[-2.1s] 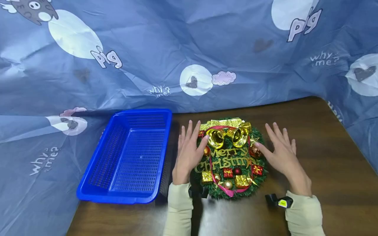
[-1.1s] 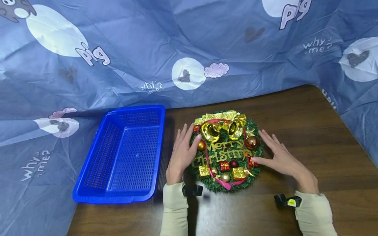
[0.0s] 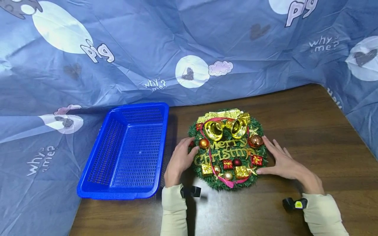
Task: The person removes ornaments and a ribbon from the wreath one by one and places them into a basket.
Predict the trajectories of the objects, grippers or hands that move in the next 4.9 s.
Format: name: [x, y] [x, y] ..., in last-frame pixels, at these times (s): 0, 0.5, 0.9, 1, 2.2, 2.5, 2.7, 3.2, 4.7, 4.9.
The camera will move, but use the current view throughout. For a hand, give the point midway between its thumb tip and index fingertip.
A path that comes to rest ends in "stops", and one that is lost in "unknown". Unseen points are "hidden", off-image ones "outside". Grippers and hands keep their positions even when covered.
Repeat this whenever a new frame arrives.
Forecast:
small red ball ornament: hidden [191, 143] [191, 143] [191, 143] [190, 143] [190, 142] [190, 143] [189, 142] [185, 136] [184, 135]
left hand: [194, 140] [190, 140] [190, 141] [190, 141] [189, 140] [189, 140] [189, 140] [188, 139] [184, 134] [183, 133]

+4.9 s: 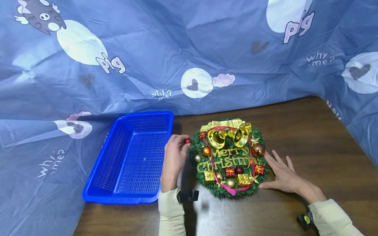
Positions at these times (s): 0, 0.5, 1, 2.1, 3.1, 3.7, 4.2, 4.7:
small red ball ornament: [188, 141] [184, 139] [177, 136] [157, 128] [148, 131] [150, 139] [152, 147] [152, 150]
left hand: [187, 139] [183, 136] [177, 134] [158, 127] [149, 129] [152, 137] [153, 145] [151, 148]

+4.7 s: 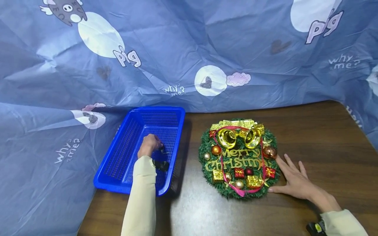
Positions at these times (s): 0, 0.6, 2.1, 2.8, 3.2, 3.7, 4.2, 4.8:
left hand: [161, 143] [160, 143] [164, 124] [174, 122] [180, 124] [186, 125] [189, 126] [191, 127]

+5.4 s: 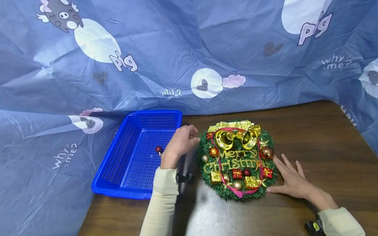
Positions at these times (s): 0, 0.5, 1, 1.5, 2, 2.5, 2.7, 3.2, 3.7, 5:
orange-gold ball ornament: [214, 152] [214, 152] [214, 152] [214, 151] [215, 152] [215, 151] [215, 151] [214, 152] [213, 150] [211, 143]
left hand: [196, 135] [204, 140] [209, 145] [212, 150] [212, 150] [214, 149] [213, 149] [212, 149] [211, 147] [209, 141]

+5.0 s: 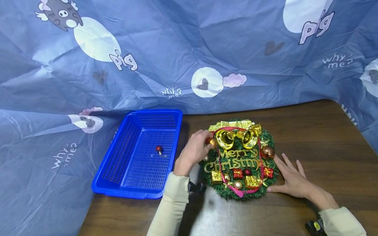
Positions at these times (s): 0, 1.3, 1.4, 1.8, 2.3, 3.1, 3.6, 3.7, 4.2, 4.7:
orange-gold ball ornament: [211, 143] [203, 134] [202, 134] [195, 132] [185, 131] [174, 130] [168, 130] [166, 130] [163, 131] [162, 135]
left hand: [210, 140] [200, 133] [199, 132] [193, 131] [184, 129] [173, 128] [167, 128] [166, 129] [163, 129] [162, 133]

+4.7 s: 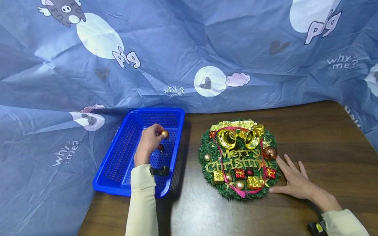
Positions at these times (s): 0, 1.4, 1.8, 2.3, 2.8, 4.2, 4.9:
orange-gold ball ornament: [164, 134] [165, 145] stops
left hand: [164, 132] [164, 145] [163, 140] [163, 134] [168, 129] [200, 147] [207, 152]

